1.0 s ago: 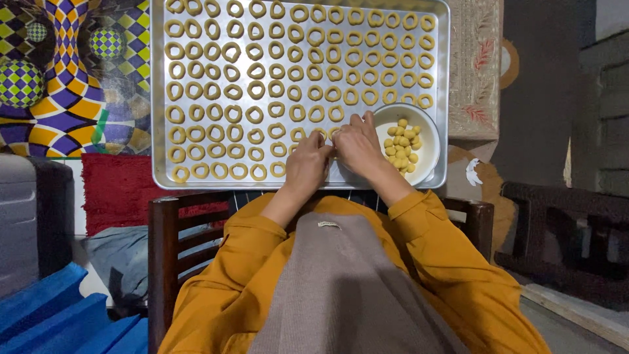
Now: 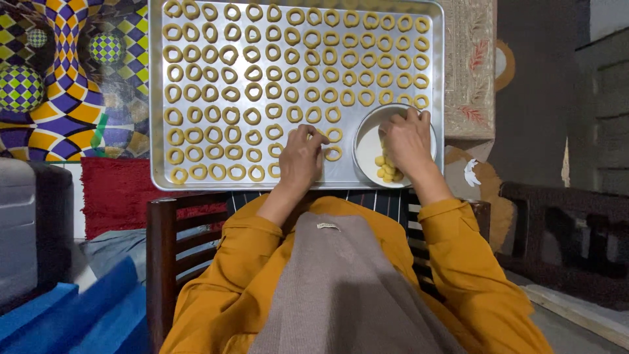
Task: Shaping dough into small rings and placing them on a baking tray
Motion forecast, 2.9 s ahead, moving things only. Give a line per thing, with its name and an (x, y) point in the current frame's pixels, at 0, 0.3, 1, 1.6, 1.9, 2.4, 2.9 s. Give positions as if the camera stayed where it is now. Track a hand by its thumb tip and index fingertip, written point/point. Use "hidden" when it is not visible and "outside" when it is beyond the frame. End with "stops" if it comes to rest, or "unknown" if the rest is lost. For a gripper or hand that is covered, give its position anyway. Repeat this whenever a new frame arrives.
small yellow dough piece: hidden hidden (322, 142) (325, 146) (326, 149) (327, 152) (327, 155)
left hand: (319, 149)/(325, 146) (308, 117)/(336, 105) (279, 122)/(328, 100) (275, 119)/(332, 105) (283, 125)/(337, 111) (277, 124)/(333, 110) (286, 123)/(344, 118)
right hand: (384, 133)/(384, 134) (359, 130)/(360, 122) (303, 182)/(324, 125) (296, 215)/(305, 142) (306, 181)/(328, 123) (304, 209)/(312, 145) (323, 182)/(334, 122)

